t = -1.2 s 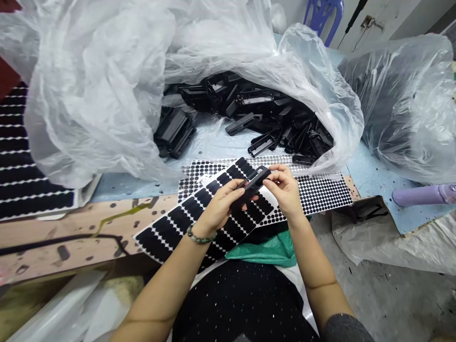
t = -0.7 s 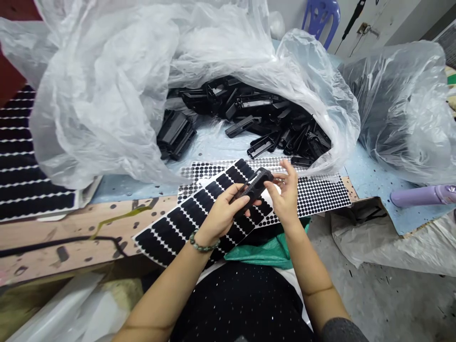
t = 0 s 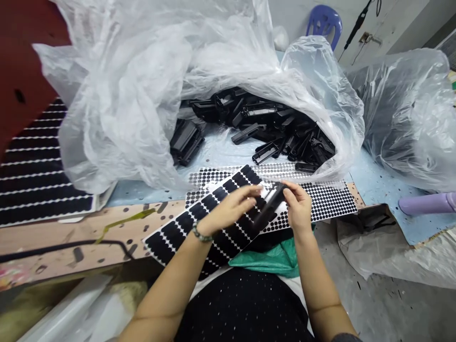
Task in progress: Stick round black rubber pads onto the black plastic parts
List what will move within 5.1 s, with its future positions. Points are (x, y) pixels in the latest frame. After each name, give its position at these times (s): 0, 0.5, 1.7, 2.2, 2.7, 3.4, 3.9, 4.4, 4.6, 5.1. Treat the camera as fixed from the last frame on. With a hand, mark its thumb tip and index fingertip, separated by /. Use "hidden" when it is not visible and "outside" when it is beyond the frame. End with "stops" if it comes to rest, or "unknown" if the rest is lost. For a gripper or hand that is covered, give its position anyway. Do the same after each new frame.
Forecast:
black plastic part: hidden (187, 138) (249, 183) (247, 174) (258, 182) (260, 195) (260, 194) (256, 195) stops
sheet of oblong black pads: (210, 221) (210, 221) (210, 221) (210, 228) (216, 236) stops
left hand: (254, 192)/(257, 185) (200, 151)/(192, 147) (249, 191)/(250, 182) (247, 178)/(247, 173) (257, 183)/(257, 179) (260, 196)/(262, 189) (266, 203)/(260, 192) (263, 203)/(260, 199) (262, 201)/(256, 200) (262, 200)/(255, 201)
right hand: (279, 190)/(276, 185) (283, 194)/(279, 194) (251, 190)/(253, 193) (256, 183)/(257, 184) (264, 191)/(264, 197) (272, 188)/(275, 192) (273, 190)/(280, 182) (265, 197)/(259, 191) (266, 196)/(261, 197) (270, 191)/(280, 176)

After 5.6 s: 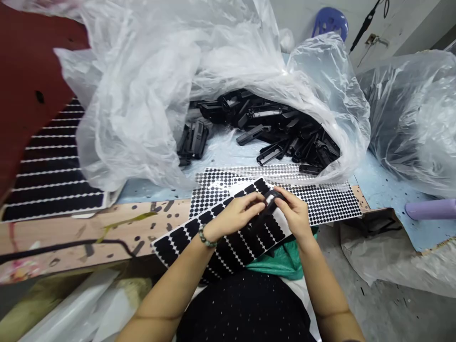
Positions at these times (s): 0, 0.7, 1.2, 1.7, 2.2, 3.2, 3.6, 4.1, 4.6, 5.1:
black plastic part: hidden (209, 142) (245, 178) (247, 178) (253, 169) (258, 195) (258, 198) (258, 198) (248, 192) (252, 190)
black plastic part: hidden (216, 143) (256, 186) (260, 188) (265, 170) (257, 170) stops
left hand: (263, 198)/(261, 199) (218, 157)/(207, 151) (253, 190)/(250, 177) (255, 194)/(253, 179) (252, 177)/(252, 167) (262, 204)/(263, 197) (263, 209)/(264, 202) (257, 205)/(259, 198) (243, 198)/(249, 196) (256, 201)/(250, 193)
right hand: (272, 200)/(268, 190) (280, 190)/(279, 191) (268, 187)/(270, 189) (262, 190)/(264, 194) (262, 190)/(268, 174) (262, 201)/(258, 201) (264, 205)/(259, 209) (288, 187)/(285, 191) (271, 195)/(266, 191) (269, 195)/(269, 197)

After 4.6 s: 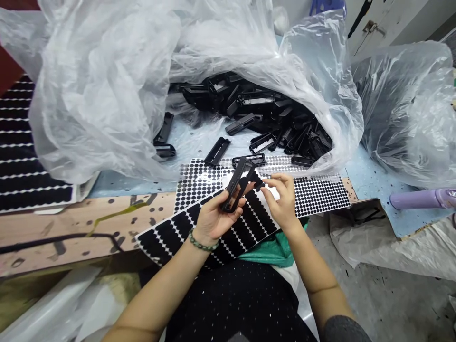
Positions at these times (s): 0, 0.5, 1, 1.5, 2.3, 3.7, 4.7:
black plastic part: (238, 184) (242, 182) (245, 182) (249, 190) (245, 187) (253, 193) (261, 247)
black plastic part: (249, 161) (249, 161) (249, 161) (249, 161) (249, 161) (249, 161) (238, 172)
left hand: (232, 190)/(239, 188) (245, 193)/(240, 186) (246, 197)/(242, 187) (246, 202)/(243, 186) (248, 182)/(251, 181) (258, 202)/(258, 191) (237, 173)/(237, 172)
right hand: (262, 187)/(257, 183) (260, 187)/(260, 189) (248, 189)/(248, 194) (261, 178)/(265, 168) (260, 189)/(260, 193) (262, 189)/(262, 175) (268, 180)/(270, 181)

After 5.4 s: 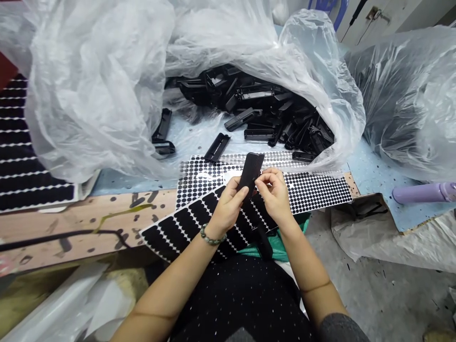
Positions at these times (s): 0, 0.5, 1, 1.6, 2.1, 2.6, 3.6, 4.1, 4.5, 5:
black plastic part: (249, 176) (244, 177) (250, 167) (239, 172) (240, 184) (238, 189) (247, 191) (250, 192) (247, 200) (243, 197)
left hand: (249, 186)/(249, 183) (245, 185)/(247, 181) (250, 172)/(248, 171) (253, 181)/(244, 164) (259, 191)/(244, 177) (259, 192)/(241, 179) (256, 195)/(253, 195) (260, 199)/(257, 192) (248, 190)/(254, 178) (244, 190)/(249, 175)
right hand: (255, 180)/(256, 184) (266, 177)/(269, 170) (261, 180)/(263, 179) (272, 177)/(274, 184) (263, 182)/(265, 191) (260, 186)/(267, 183) (261, 193)/(254, 193) (253, 188)/(250, 175) (263, 195)/(262, 180) (254, 201)/(249, 188)

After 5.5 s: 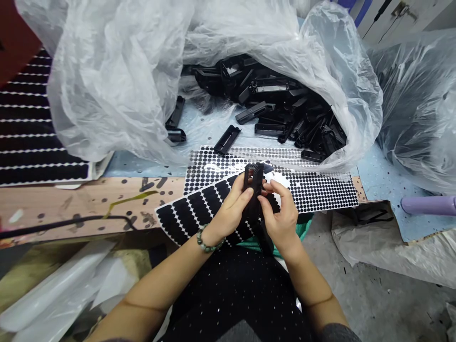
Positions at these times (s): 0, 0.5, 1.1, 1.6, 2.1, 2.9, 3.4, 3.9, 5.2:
black plastic part: (264, 239) (264, 239) (264, 239) (264, 239) (264, 239) (264, 239) (263, 237) (282, 244) hidden
black plastic part: (252, 192) (254, 193) (242, 189) (245, 192) (252, 188) (253, 191) (255, 206) (264, 240) hidden
sheet of oblong black pads: (221, 209) (221, 209) (221, 209) (221, 209) (221, 209) (221, 209) (221, 209) (221, 209) (230, 220)
left hand: (253, 187)/(258, 172) (255, 190)/(258, 177) (245, 182)/(246, 176) (246, 184)/(247, 180) (251, 184)/(253, 180) (253, 190)/(255, 183) (251, 202)/(258, 193) (264, 238)/(272, 224) (238, 149)/(237, 144)
right hand: (264, 196)/(263, 182) (260, 199)/(259, 190) (283, 184)/(279, 176) (286, 178)/(285, 178) (269, 183)/(270, 185) (256, 191)/(268, 187) (264, 250)/(264, 231) (281, 246)/(277, 237) (273, 185)/(276, 175)

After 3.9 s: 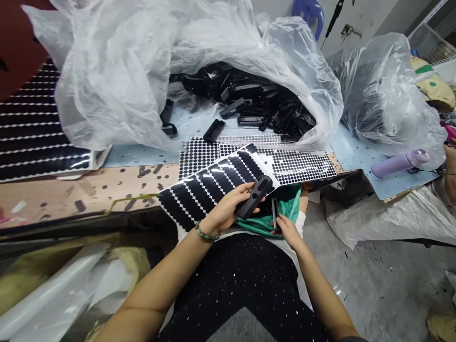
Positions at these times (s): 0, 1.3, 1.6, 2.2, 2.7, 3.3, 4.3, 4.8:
black plastic part: (214, 131) (218, 127) (229, 131) (240, 153) (248, 161) (249, 166) (242, 172) (245, 170)
sheet of oblong black pads: (215, 186) (223, 186) (217, 183) (212, 158) stops
left hand: (253, 193)/(260, 185) (223, 131)/(222, 128) (228, 132)/(228, 135) (242, 146)/(243, 148) (244, 154)/(247, 154) (248, 156)/(248, 159) (245, 157)/(246, 159) (245, 162)/(247, 159)
right hand: (274, 216)/(270, 211) (258, 159)/(259, 152) (253, 160)/(255, 156) (258, 147)/(260, 151) (256, 146)/(260, 153) (259, 148)/(263, 137) (274, 169)/(274, 170) (265, 158)/(267, 161)

